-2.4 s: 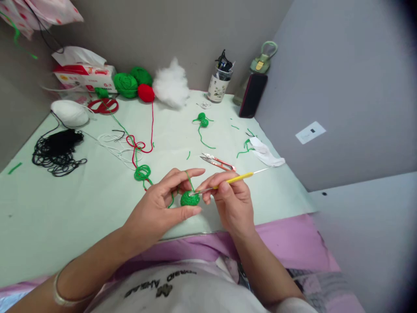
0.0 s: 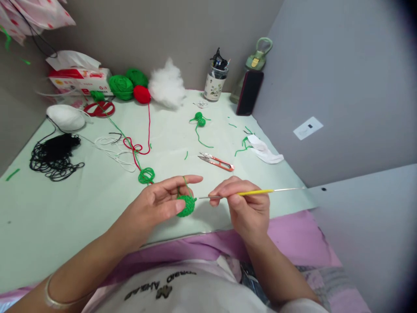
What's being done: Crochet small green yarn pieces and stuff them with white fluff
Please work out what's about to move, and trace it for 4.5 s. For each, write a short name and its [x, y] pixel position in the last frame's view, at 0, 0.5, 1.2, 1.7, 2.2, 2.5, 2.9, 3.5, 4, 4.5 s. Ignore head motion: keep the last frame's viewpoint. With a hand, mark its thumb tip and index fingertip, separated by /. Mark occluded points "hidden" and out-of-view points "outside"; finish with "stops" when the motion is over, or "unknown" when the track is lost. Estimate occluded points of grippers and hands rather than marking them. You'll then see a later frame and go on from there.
yellow-handled crochet hook: [250, 193] [236, 191] [235, 187] [245, 200] [216, 250] [222, 246] [231, 229] [245, 202] [231, 185] [231, 185]
small green crochet piece with working yarn: [186, 206] [191, 203] [190, 200] [187, 199] [188, 196] [193, 202] [190, 203] [178, 205] [184, 204] [179, 206]
left hand: [190, 200]/[201, 179] [192, 197]/[203, 181] [198, 205]/[199, 174] [192, 200]/[198, 172] [186, 192]/[191, 172] [196, 199]/[201, 176] [200, 205]/[200, 174] [185, 193]/[196, 178] [188, 196]/[198, 182] [184, 187]/[203, 186]
right hand: [228, 195]/[220, 195] [223, 193]/[213, 193] [218, 189]/[208, 191] [214, 200]/[201, 201] [197, 211]/[182, 214] [201, 215]/[186, 219] unknown

